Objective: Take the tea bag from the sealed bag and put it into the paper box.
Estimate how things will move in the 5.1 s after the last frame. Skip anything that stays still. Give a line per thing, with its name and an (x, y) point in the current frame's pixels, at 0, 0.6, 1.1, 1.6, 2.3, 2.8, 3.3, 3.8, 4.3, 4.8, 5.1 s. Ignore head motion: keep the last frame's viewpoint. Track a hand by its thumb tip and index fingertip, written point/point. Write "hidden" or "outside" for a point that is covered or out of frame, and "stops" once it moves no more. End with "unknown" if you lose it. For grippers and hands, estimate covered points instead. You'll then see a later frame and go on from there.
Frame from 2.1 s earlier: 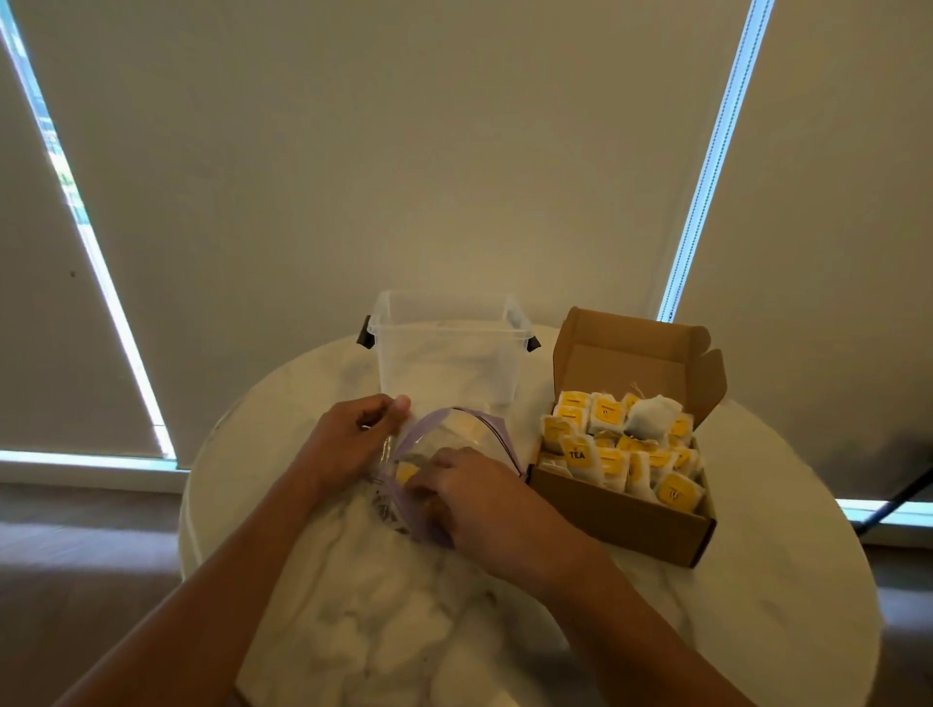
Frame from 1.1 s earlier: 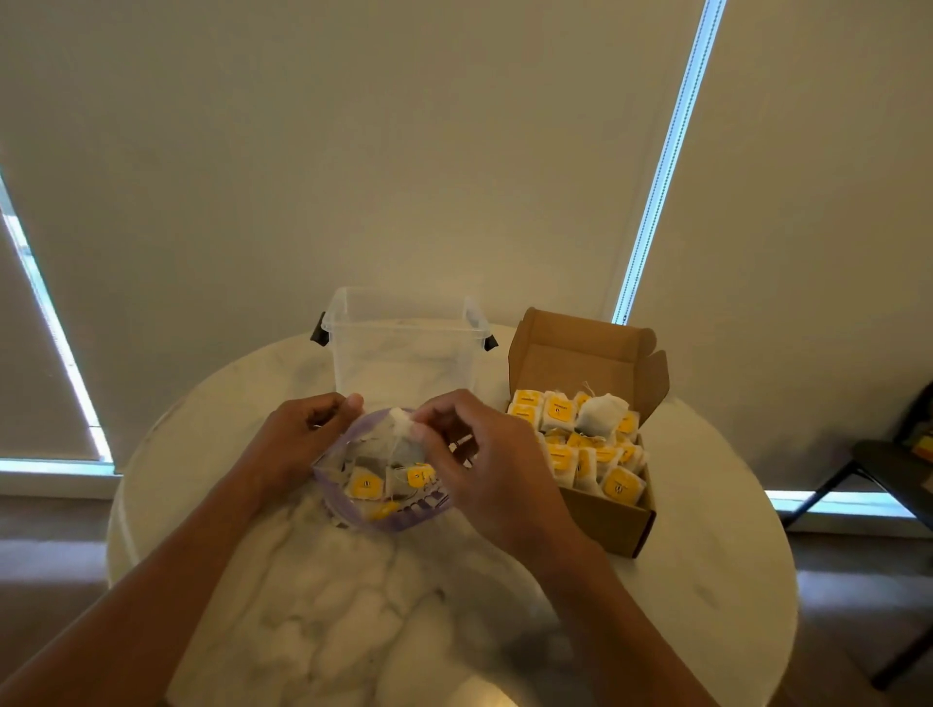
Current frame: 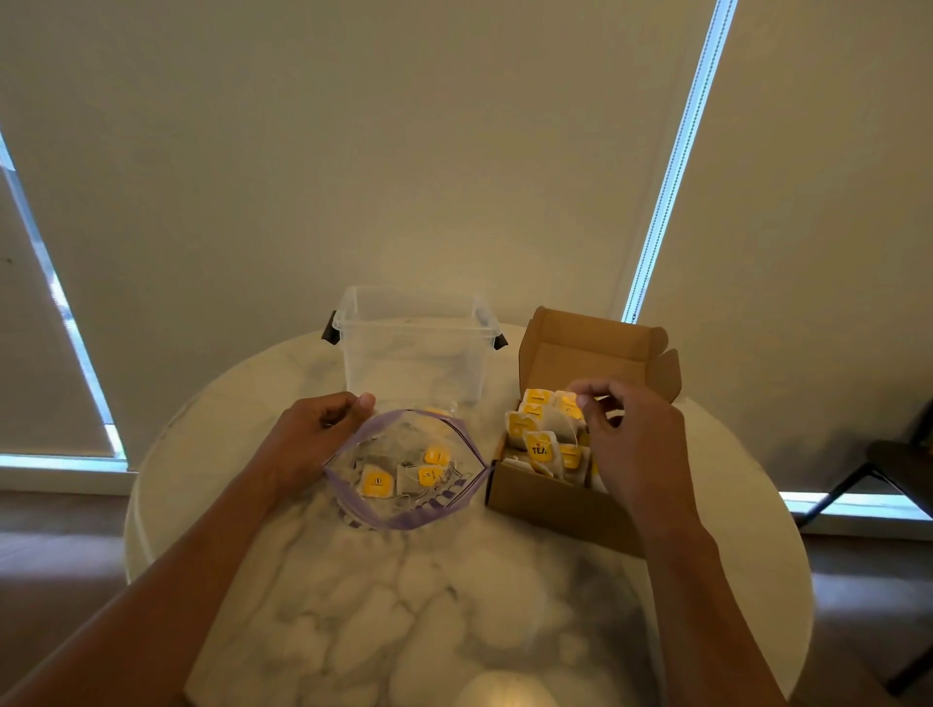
white tea bag with yellow tag: (420, 478) (404, 485) (399, 483) (407, 473) (615, 376) (569, 413) (573, 414) stops
white tea bag with yellow tag: (376, 481) (376, 481) (376, 481) (376, 481) (376, 481) (376, 481) (376, 481) (414, 455) (460, 424) (575, 402) (540, 420)
left hand: (369, 392)/(369, 429) (373, 394)/(362, 438) (372, 391)/(362, 438) (372, 392)/(374, 434) (371, 395)/(362, 435) (372, 397)/(370, 431) (374, 398)/(355, 441) (374, 396)/(344, 440) (372, 395)/(352, 438) stops
right hand: (583, 395)/(576, 383) (407, 500)/(388, 458) (400, 486)/(386, 451) (389, 483)/(402, 435) (599, 368)/(631, 339) (556, 410)/(555, 388) (486, 405)/(488, 391) (392, 509)/(361, 465) (488, 401)/(473, 392) (573, 390)/(589, 358) (536, 415)/(543, 372)

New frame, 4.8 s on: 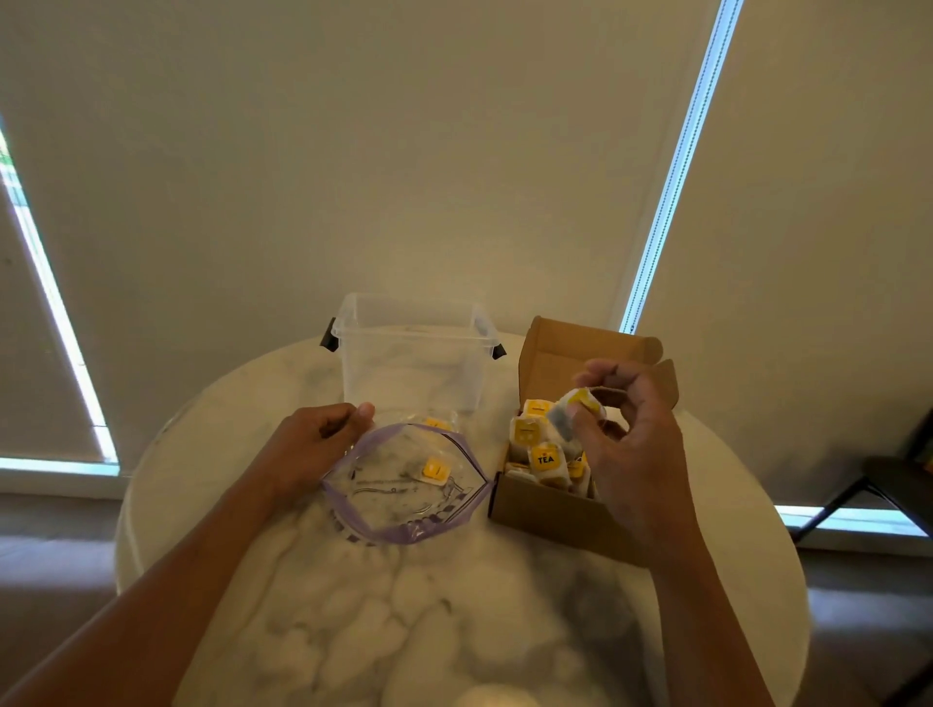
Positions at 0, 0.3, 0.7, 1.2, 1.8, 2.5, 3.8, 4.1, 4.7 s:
clear zip bag with purple seal: (405, 478) (405, 478) (408, 478) (401, 474) (394, 472) (390, 463) (384, 464) (395, 462) (402, 457)
white tea bag with yellow tag: (573, 414) (538, 432) (524, 442) stops
white tea bag with yellow tag: (434, 471) (434, 471) (434, 471) (416, 481) (394, 494) (596, 410) (569, 453) stops
left hand: (370, 403)/(351, 445) (371, 403)/(350, 445) (371, 404)/(350, 448) (374, 403)/(378, 436) (362, 391)/(376, 408) (360, 412)/(359, 426) (356, 395)/(377, 407) (361, 397)/(376, 420) (344, 373)/(353, 378)
right hand: (572, 403)/(588, 370) (535, 426)/(542, 384) (519, 442)/(510, 408) (395, 522)/(394, 461) (389, 519)/(385, 455) (612, 400)/(613, 383) (360, 517)/(386, 504) (328, 504)/(362, 500) (366, 492)/(377, 499)

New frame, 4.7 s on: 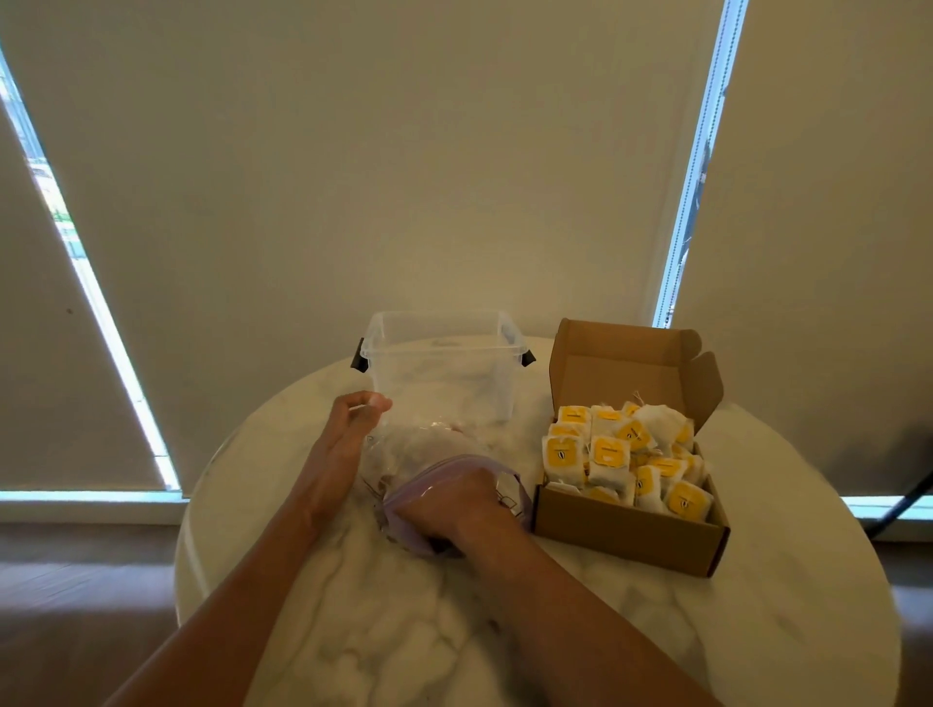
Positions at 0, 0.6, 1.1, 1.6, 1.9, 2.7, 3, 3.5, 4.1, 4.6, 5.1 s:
clear zip bag with purple seal: (437, 474) (438, 483) (424, 496) (422, 494) (427, 490) (438, 476) (445, 477) (445, 476) (444, 479) stops
white tea bag with yellow tag: hidden hidden (407, 522) (425, 544) (465, 493) (650, 387) (698, 431) (682, 447) (662, 452) (665, 445) (665, 445)
white tea bag with yellow tag: hidden hidden hidden hidden (448, 485) (448, 485) (448, 485) (448, 485) (448, 485) (474, 473) (507, 457)
left hand: (374, 395)/(383, 398) (387, 413)/(409, 423) (370, 398)/(412, 437) (370, 396)/(406, 427) (381, 402)/(410, 417) (412, 435)/(414, 414) (411, 431)/(413, 413) (414, 433)/(417, 416) (411, 429)/(417, 415) (405, 426)/(415, 424) (405, 429)/(416, 423)
right hand: (404, 511)/(416, 518) (385, 522)/(415, 506) (422, 500)/(405, 470) (441, 520)/(420, 502) (475, 475)/(472, 467) (653, 387)/(650, 406) (699, 428)/(698, 444) (671, 416)/(673, 441) (656, 451)/(656, 446) (457, 506)/(437, 476) (519, 461)/(507, 441)

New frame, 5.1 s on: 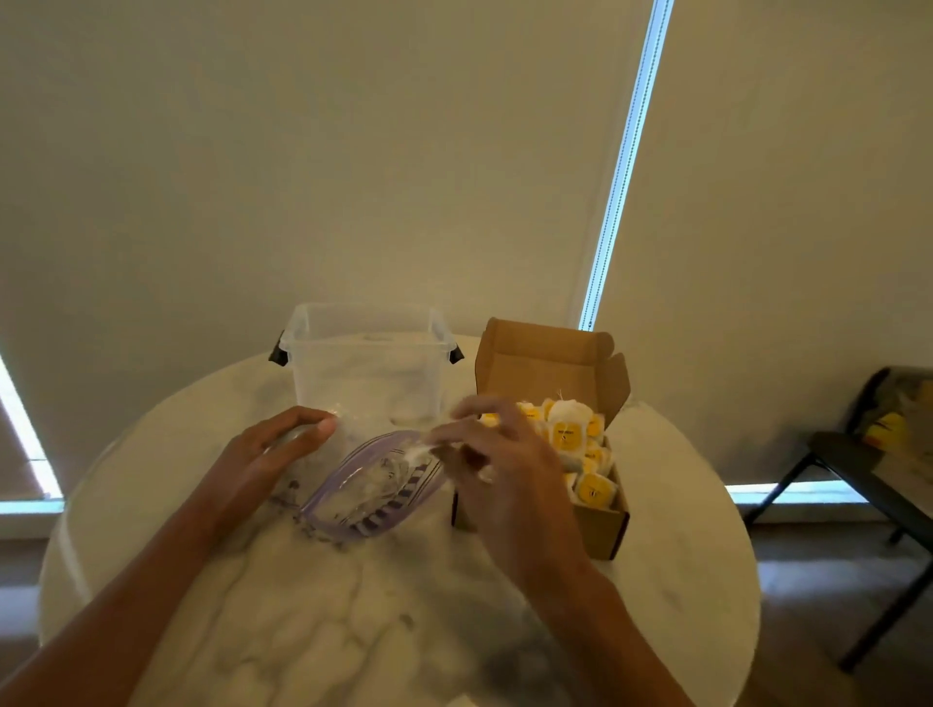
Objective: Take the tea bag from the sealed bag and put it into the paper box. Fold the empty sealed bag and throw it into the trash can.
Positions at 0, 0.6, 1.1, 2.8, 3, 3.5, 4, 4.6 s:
clear zip bag with purple seal: (360, 478) (364, 479) (355, 478) (351, 513) (338, 512) (342, 531) (334, 535) (328, 491)
white tea bag with yellow tag: (427, 450) (558, 456) stops
left hand: (324, 424)/(338, 418) (323, 419)/(340, 417) (320, 408)/(338, 413) (277, 445)/(303, 431) (261, 448)/(296, 428) (322, 452)/(347, 449) (296, 454)/(335, 445) (274, 410)/(274, 429)
right hand: (439, 455)/(428, 435) (568, 449)/(559, 434) (402, 505)/(383, 470) (318, 598)/(350, 579) (304, 561)/(314, 581) (343, 491)/(358, 520) (383, 503)/(390, 527) (411, 445)/(407, 422)

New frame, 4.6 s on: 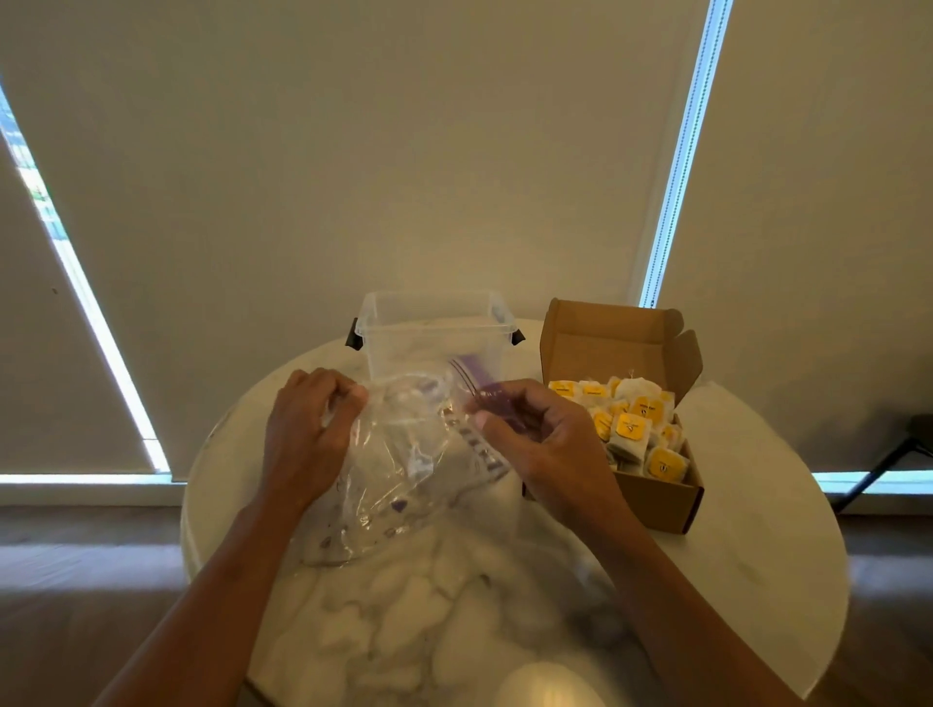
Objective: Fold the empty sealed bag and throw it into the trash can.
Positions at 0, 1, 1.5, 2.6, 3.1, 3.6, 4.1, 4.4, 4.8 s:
clear zip bag with purple seal: (408, 461) (444, 419) (434, 405) (398, 393) (428, 436) (501, 408) (498, 421) (499, 426) (502, 434)
left hand: (356, 389)/(357, 406) (382, 371)/(387, 386) (397, 384)/(395, 363) (294, 347)/(324, 377) (351, 345)/(365, 348) (440, 296)/(450, 309) (404, 306)/(412, 313) (409, 311)/(419, 318) (408, 315)/(421, 317)
right hand: (484, 418)/(480, 397) (548, 334)/(553, 316) (444, 371)/(463, 341) (485, 350)/(494, 327) (511, 363)/(517, 343) (584, 299)/(596, 280) (583, 325)/(592, 300) (588, 320)/(579, 315) (596, 320)/(583, 321)

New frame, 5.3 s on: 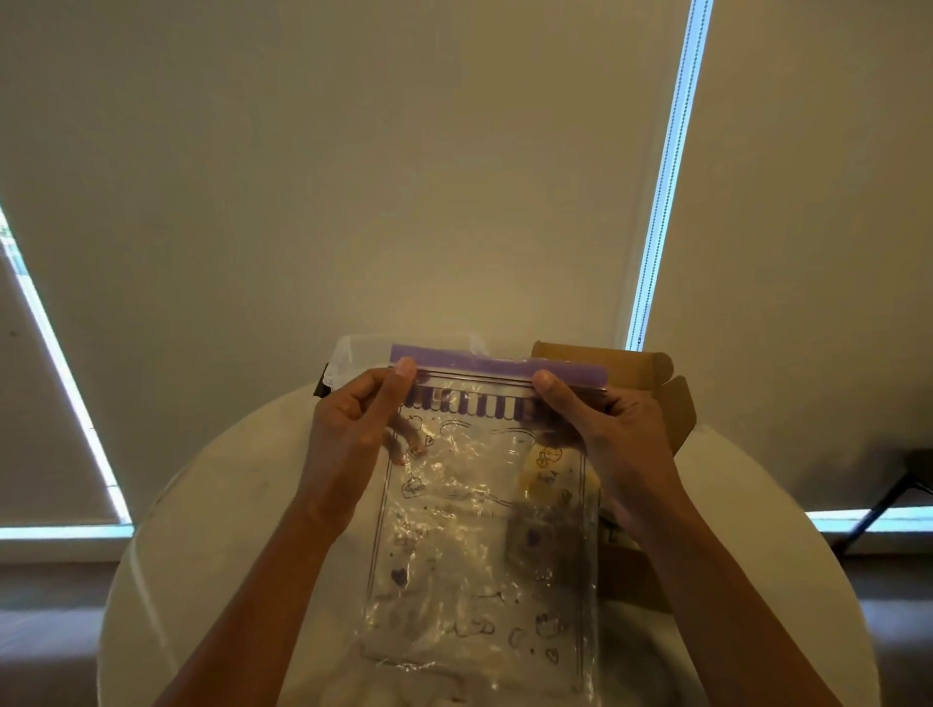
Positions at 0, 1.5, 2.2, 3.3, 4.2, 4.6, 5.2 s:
clear zip bag with purple seal: (488, 525) (468, 569) (462, 599) (358, 573) (456, 611) (467, 610) (466, 615)
left hand: (400, 368)/(423, 380) (442, 412)/(442, 426) (466, 432)/(474, 447) (335, 415)/(340, 427) (411, 478)/(400, 500) (447, 510)/(443, 480) (453, 572)/(448, 511)
right hand: (551, 384)/(540, 378) (564, 377)/(531, 384) (506, 448)/(501, 445) (444, 462)/(442, 453) (498, 468)/(491, 441) (432, 565)/(440, 500) (443, 568)/(445, 506)

